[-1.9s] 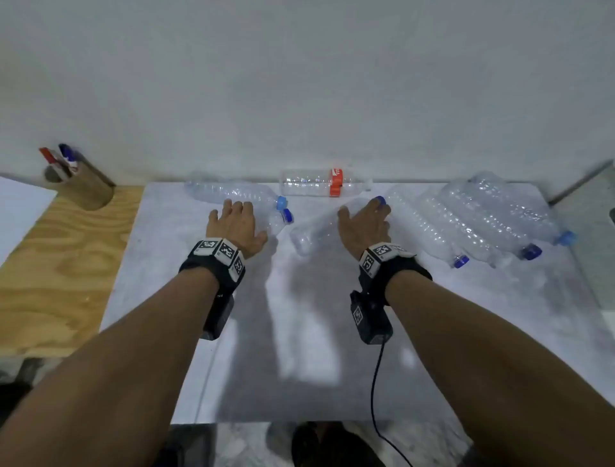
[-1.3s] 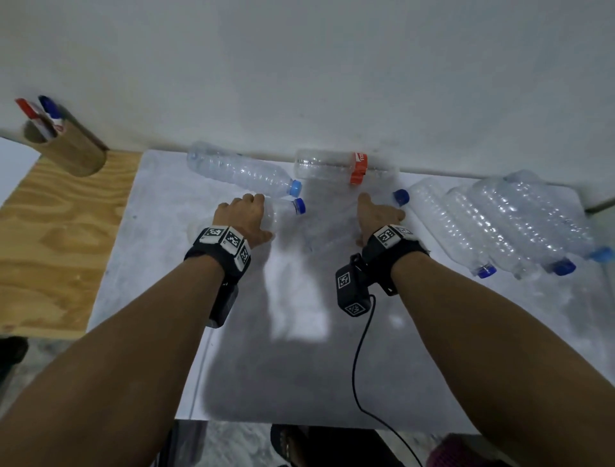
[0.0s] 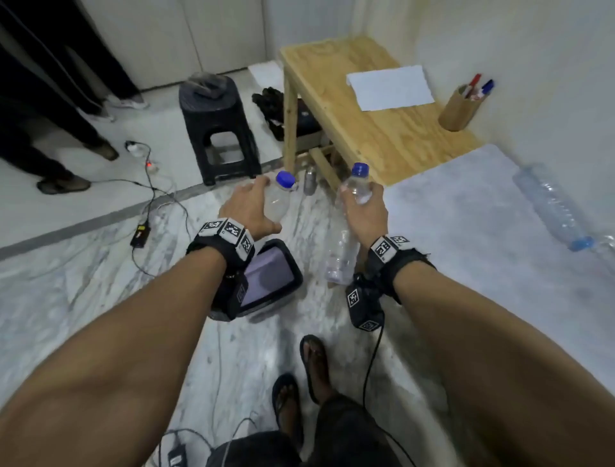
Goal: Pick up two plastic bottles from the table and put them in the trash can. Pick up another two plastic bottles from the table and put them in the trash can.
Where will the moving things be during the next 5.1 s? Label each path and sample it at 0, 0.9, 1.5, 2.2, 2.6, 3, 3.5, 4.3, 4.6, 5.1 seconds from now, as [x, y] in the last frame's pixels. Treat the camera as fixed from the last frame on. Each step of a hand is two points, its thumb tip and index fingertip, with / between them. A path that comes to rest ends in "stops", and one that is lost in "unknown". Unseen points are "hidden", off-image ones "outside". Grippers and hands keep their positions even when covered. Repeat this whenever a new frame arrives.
clear bottle with dark blue cap: [275, 203] [240, 280] [245, 283] [251, 294] hidden hidden hidden hidden hidden hidden
clear bottle with dark blue cap: [346, 229] [268, 265] [267, 277] [266, 288] hidden hidden hidden hidden hidden hidden
purple trash can swing lid: [266, 275] [266, 275] [251, 257] stops
left hand: [281, 229]/[268, 183] [246, 280]/[236, 271] [253, 286]/[241, 276] [251, 297]/[248, 295] [249, 298]/[245, 297] [252, 297]/[244, 291] [255, 280]/[244, 268] [392, 228]/[387, 204] [490, 227]/[490, 202] [561, 214]/[577, 196]
right hand: [344, 186]/[364, 185] [261, 265]/[267, 256] [261, 278]/[265, 270] [267, 289]/[264, 284] [268, 289]/[261, 283] [271, 288]/[267, 286] [284, 268]/[281, 265] [454, 254]/[453, 238] [569, 279]/[571, 266] outside

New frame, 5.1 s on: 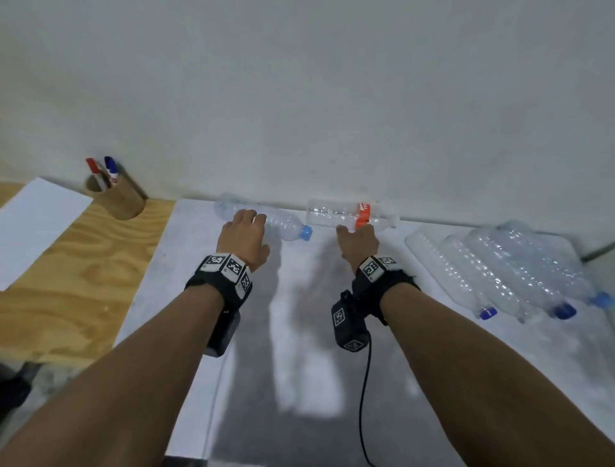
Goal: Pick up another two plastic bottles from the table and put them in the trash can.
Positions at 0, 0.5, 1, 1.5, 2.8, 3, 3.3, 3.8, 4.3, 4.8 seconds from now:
clear bottle with light blue cap: [263, 219] [261, 214] [238, 237] [119, 334] outside outside outside outside hidden hidden
clear bottle with red label: [350, 215] [349, 219] [339, 225] [253, 285] outside outside outside outside outside hidden
left hand: [263, 245]/[260, 218] [269, 230]/[281, 204] [249, 253]/[255, 225] [140, 356]/[114, 308] outside outside outside outside outside outside
right hand: [336, 225]/[357, 230] [340, 214]/[357, 213] [331, 206]/[345, 228] [231, 271]/[265, 260] outside outside outside outside outside outside

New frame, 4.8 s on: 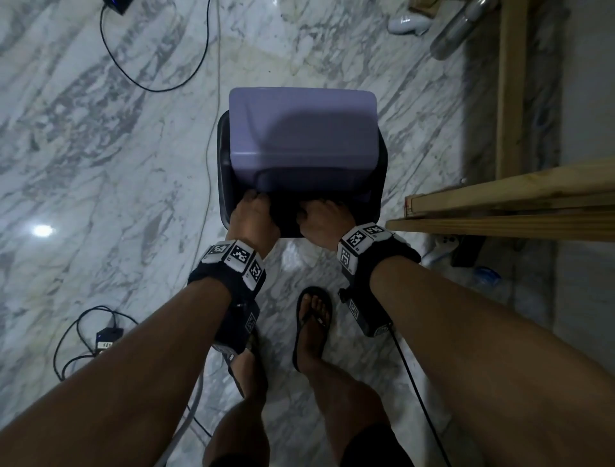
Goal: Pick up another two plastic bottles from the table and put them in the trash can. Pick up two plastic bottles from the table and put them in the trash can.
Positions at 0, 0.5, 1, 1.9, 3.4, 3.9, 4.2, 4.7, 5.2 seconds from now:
clear bottle with white cap: outside outside outside outside outside outside hidden hidden [511, 76]
left hand: [267, 218]/[267, 207] [280, 220]/[273, 204] unknown
right hand: [302, 219]/[302, 222] [354, 219]/[362, 237] unknown

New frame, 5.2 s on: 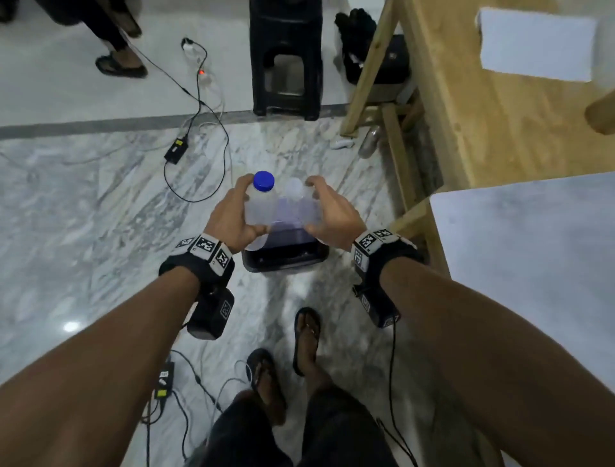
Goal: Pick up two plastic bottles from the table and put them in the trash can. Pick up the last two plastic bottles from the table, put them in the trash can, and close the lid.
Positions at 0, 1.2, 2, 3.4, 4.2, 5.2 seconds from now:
clear bottle with dark blue cap: [258, 212] [269, 250] hidden hidden hidden hidden
clear bottle with white cap: [300, 209] [290, 250] [281, 254] hidden hidden hidden
left hand: [274, 230]/[256, 181] [280, 257]/[269, 243] [266, 255]/[265, 249] [302, 245]/[306, 231] outside outside
right hand: [309, 224]/[307, 188] [299, 261]/[293, 241] [280, 256]/[291, 244] [356, 257]/[362, 263] outside outside

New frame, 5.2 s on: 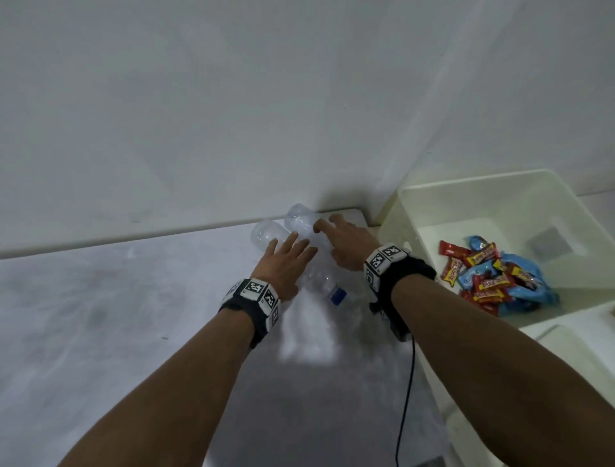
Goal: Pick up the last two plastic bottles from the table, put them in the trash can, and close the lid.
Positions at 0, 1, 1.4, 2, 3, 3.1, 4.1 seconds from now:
clear bottle with dark blue cap: [298, 262] [156, 320] outside hidden outside outside outside
clear bottle with light blue cap: [329, 241] [268, 288] [130, 390] hidden outside outside outside
left hand: [298, 284]/[313, 243] [169, 333]/[186, 285] outside unknown
right hand: [336, 250]/[318, 231] [299, 286]/[263, 271] [200, 348]/[167, 315] outside outside outside outside

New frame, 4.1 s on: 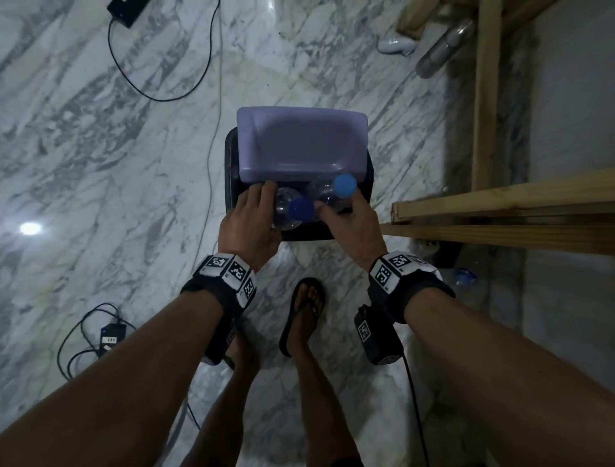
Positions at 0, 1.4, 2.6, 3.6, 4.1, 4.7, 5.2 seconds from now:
clear bottle with dark blue cap: [288, 208] [303, 212] hidden hidden hidden hidden hidden
clear bottle with light blue cap: [332, 195] [332, 212] hidden hidden hidden hidden hidden
purple trash can swing lid: [303, 144] [303, 144] [303, 144] [300, 147] [299, 155] [297, 163] [293, 161]
left hand: [274, 234]/[272, 193] [297, 228]/[306, 199] [298, 237]/[294, 223] [256, 201]/[255, 141] [249, 195]/[257, 144] [260, 192]/[259, 153] [306, 231]/[312, 213]
right hand: [316, 205]/[330, 191] [340, 213]/[340, 205] [336, 242]/[338, 233] [325, 198]/[322, 130] [339, 191]/[322, 133] [335, 192]/[321, 142] [333, 184]/[321, 135]

